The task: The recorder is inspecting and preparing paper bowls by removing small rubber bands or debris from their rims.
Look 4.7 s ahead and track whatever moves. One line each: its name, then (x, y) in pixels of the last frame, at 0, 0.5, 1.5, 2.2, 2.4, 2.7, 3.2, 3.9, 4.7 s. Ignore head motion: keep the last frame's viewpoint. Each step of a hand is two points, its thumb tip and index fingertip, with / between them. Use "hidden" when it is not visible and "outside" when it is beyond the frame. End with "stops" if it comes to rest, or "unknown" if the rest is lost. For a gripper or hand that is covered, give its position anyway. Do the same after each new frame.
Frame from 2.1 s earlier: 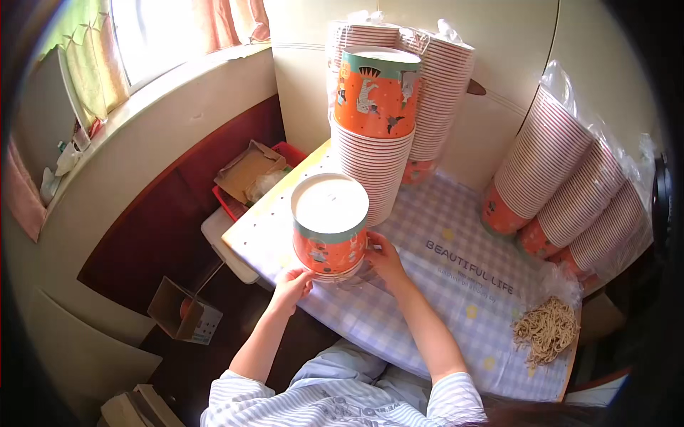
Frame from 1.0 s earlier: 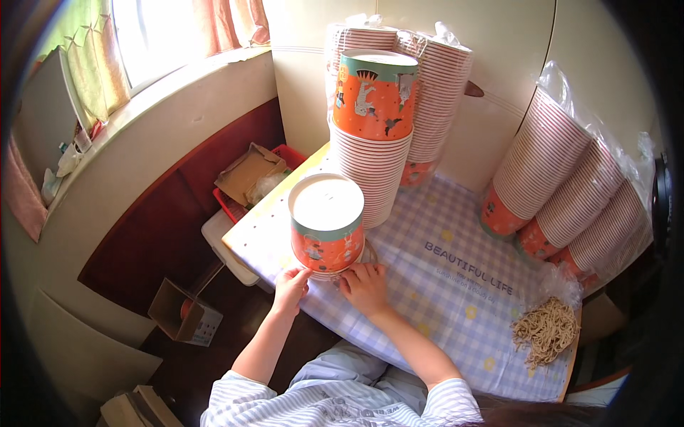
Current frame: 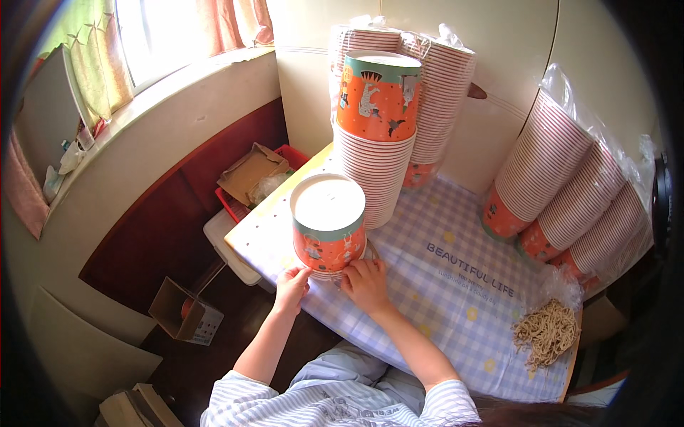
orange paper bucket with green band: (378, 97) (378, 97) (378, 97) (378, 97) (378, 97) (378, 97) (382, 102) (410, 99) (507, 172)
left hand: (309, 267)/(309, 273) (312, 267)/(310, 273) (313, 276)/(315, 273) (316, 279)/(318, 273) (318, 277)/(318, 273) (343, 219)/(344, 205) (395, 85)/(381, 70) (418, 82)/(398, 64) (494, 170)/(484, 146)
right hand: (346, 277)/(348, 272) (353, 273)/(354, 267) (351, 278)/(349, 272) (352, 274)/(351, 266) (353, 274)/(352, 266) (366, 281)/(370, 266) (379, 282)/(383, 270) (377, 283)/(380, 271) (505, 267)/(500, 239)

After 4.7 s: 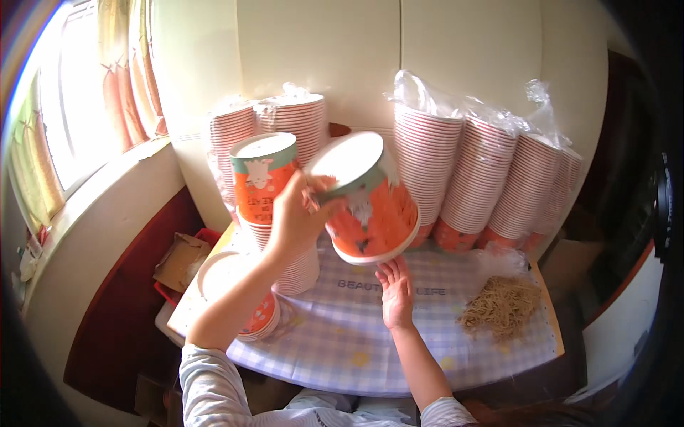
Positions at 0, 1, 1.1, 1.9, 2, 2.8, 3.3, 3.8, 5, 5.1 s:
orange paper bucket with green band: (363, 197) (358, 231) stops
orange paper bucket with green band: hidden (426, 262) (425, 261) (408, 263) (399, 269) (390, 270) (389, 274) (380, 278) (384, 273) (383, 273)
left hand: (342, 203)/(324, 187) (358, 237)/(352, 225) (359, 241)/(354, 228) (375, 307)/(369, 292) (376, 307)/(367, 290) (366, 308)/(361, 287) (355, 294)/(351, 285) (347, 284)/(345, 280) (397, 327)/(393, 306) (401, 327)/(397, 305)
right hand: (405, 277)/(395, 254) (452, 287)/(449, 279) (451, 287)/(448, 278) (406, 309)/(409, 302) (402, 311)/(406, 305) (400, 315)/(401, 307) (438, 297)/(439, 292) (474, 308)/(477, 306) (409, 309)/(409, 304) (408, 309)/(408, 304)

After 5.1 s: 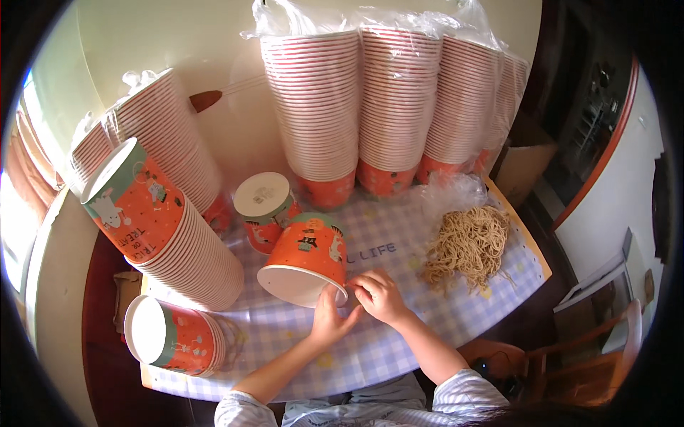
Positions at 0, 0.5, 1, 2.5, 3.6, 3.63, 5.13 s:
orange paper bucket with green band: (306, 260) (309, 255) (306, 259) (320, 263) (319, 265) (319, 265) (286, 295)
piece of tan twine: (348, 286) (353, 286) (308, 379) (331, 278) (332, 285) (332, 285) (335, 303)
left hand: (357, 306)/(342, 283) (347, 303)/(329, 291) (377, 330)/(380, 322) (333, 296)/(322, 293) (335, 298)/(325, 296) (336, 298)/(325, 296) (334, 315)/(331, 311)
right hand: (356, 287)/(354, 282) (360, 285)/(360, 282) (314, 375)/(310, 369) (347, 277)/(344, 271) (348, 281)/(348, 278) (348, 281)/(348, 278) (342, 308)/(337, 298)

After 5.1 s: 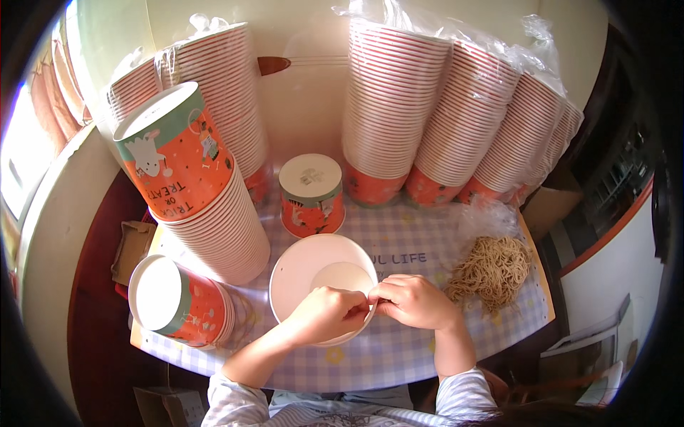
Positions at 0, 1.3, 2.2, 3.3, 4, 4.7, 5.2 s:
orange paper bucket with green band: (323, 286) (309, 278) stops
piece of tan twine: (369, 302) (372, 293) (364, 295) (353, 288) stops
left hand: (364, 314)/(361, 310) (360, 298)/(367, 289) (357, 303)/(358, 297) (349, 290)/(341, 281) (353, 300)/(343, 295) (340, 290)/(339, 283) (352, 293)/(346, 286)
right hand: (375, 309)/(373, 299) (382, 301)/(382, 291) (370, 301)/(370, 291) (355, 297)/(357, 290) (357, 292)/(358, 286) stops

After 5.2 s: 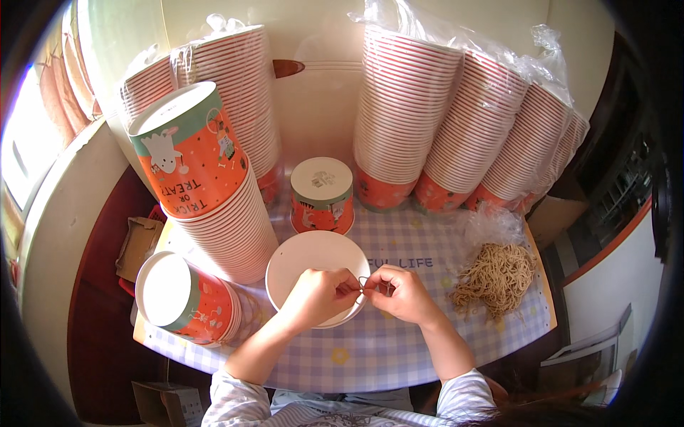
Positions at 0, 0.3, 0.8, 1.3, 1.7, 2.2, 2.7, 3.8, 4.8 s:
piece of tan twine: (362, 285) (362, 285) (363, 286) (366, 289) (377, 296) (364, 300) (366, 296) (369, 292) (364, 289)
left hand: (360, 295)/(354, 288) (360, 292)/(355, 285) (357, 292)/(354, 286) (362, 294)/(360, 296) (359, 293)/(361, 296) (361, 294)/(365, 299) (363, 291)/(366, 296) (367, 298)/(363, 291) (355, 277)/(350, 278)

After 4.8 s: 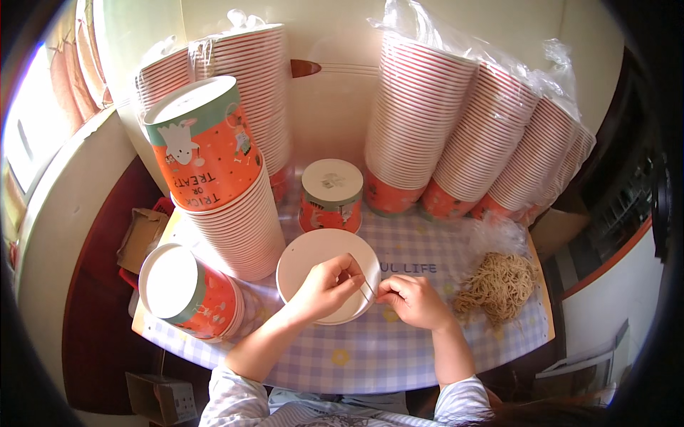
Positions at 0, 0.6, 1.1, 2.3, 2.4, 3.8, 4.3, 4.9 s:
piece of tan twine: (370, 290) (369, 292) (381, 296) (386, 339) (386, 340) (359, 319) (362, 322) (355, 325)
left hand: (362, 279)/(357, 280) (357, 282)/(355, 278) (373, 305)/(372, 296) (378, 338)/(380, 334) (376, 341)/(378, 336) (360, 326)/(363, 326) (360, 310)/(364, 309) (351, 308)/(353, 308)
right hand: (379, 297)/(382, 292) (380, 305)/(384, 298) (383, 296)/(386, 291) (396, 345)/(398, 344) (396, 344)/(398, 343) (364, 362)/(362, 362) (364, 369)/(361, 369) (363, 371)/(358, 370)

